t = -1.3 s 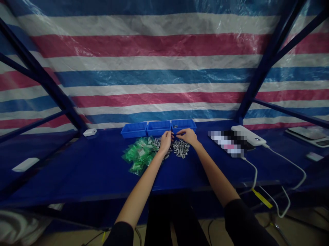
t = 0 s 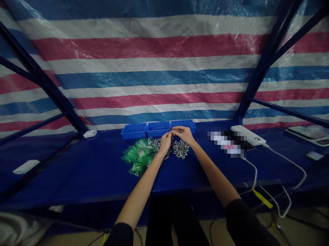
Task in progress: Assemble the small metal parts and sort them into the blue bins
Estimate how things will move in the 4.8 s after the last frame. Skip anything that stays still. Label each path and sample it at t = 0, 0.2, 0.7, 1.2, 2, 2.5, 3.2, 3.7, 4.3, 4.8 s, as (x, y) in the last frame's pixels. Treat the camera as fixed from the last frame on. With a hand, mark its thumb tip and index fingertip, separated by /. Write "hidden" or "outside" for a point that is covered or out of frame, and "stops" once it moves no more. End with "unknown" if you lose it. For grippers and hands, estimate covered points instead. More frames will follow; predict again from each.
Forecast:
small silver metal part: hidden hidden hidden (179, 135) (174, 131) (173, 132) (172, 131) (172, 131) (178, 133) hidden
left hand: (172, 131)/(173, 137) (171, 130)/(172, 136) (169, 130)/(171, 134) (170, 132)/(172, 134) (171, 132)/(172, 134) (174, 133)/(174, 131) (173, 133)/(172, 130) (171, 131)/(171, 130) (178, 136)/(176, 134) (179, 142)/(178, 141)
right hand: (172, 132)/(172, 129) (172, 132)/(171, 131) (177, 129)/(177, 125) (178, 137)/(178, 135) (174, 131)/(173, 130) (174, 129)/(172, 129) (173, 131)/(171, 128) (173, 131)/(171, 131) (177, 129)/(178, 133) (179, 140)/(180, 139)

